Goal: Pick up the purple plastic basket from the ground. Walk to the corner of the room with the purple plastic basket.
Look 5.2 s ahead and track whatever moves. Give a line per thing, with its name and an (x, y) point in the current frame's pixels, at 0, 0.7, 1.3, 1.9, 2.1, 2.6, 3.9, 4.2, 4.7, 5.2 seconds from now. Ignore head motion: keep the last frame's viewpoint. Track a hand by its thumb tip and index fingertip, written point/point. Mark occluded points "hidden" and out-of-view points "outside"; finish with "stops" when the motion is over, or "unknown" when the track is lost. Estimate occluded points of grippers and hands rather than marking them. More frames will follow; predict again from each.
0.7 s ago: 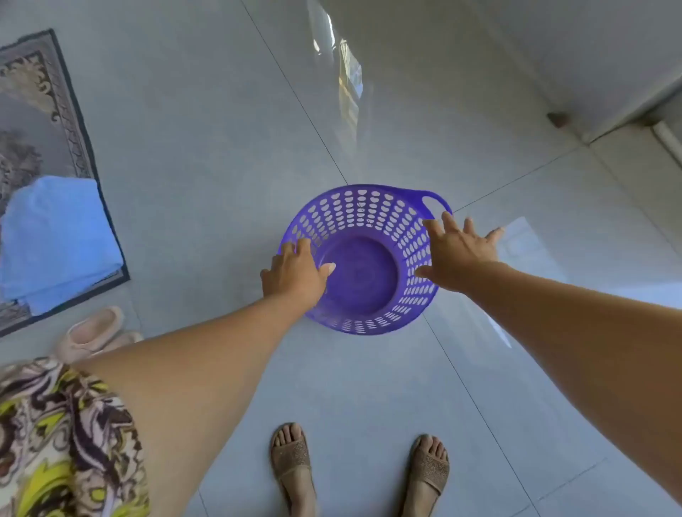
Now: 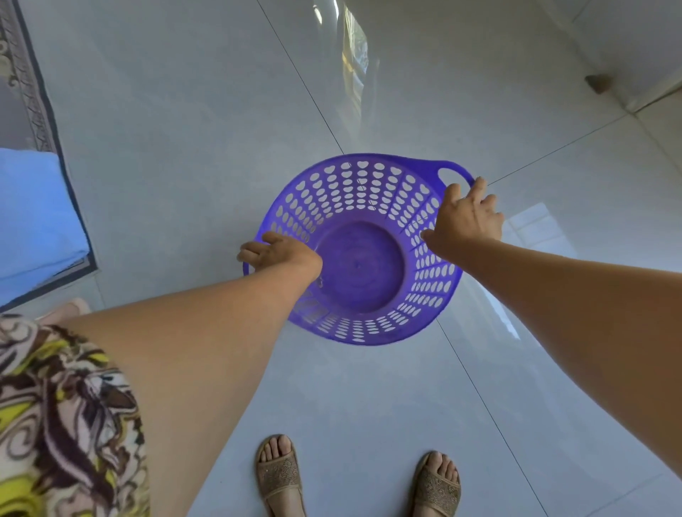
purple plastic basket: (359, 254) (359, 282) (138, 252) hidden hidden outside outside outside outside outside
left hand: (310, 262)/(262, 242) (272, 259)/(260, 264) outside unknown
right hand: (426, 234)/(455, 198) (430, 245)/(470, 220) (347, 174)/(462, 119) unknown

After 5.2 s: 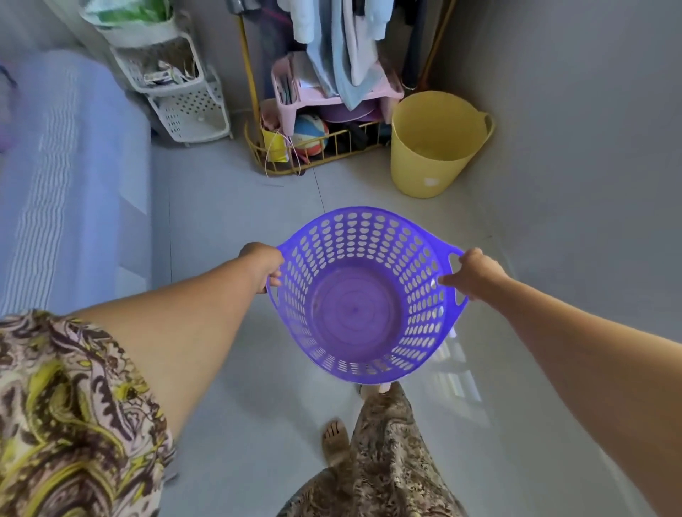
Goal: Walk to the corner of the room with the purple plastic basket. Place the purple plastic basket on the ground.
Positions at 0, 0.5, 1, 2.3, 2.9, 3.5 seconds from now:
purple plastic basket: (360, 297) (357, 189) (344, 136) (345, 142) stops
left hand: (276, 264)/(281, 266) (294, 165)/(294, 170) (295, 126)/(295, 129) (318, 137)/(313, 140) stops
right hand: (436, 279)/(466, 265) (417, 174)/(441, 167) (390, 129)/(413, 128) (366, 136)/(381, 137) (369, 139)/(385, 136) (371, 138)/(383, 134)

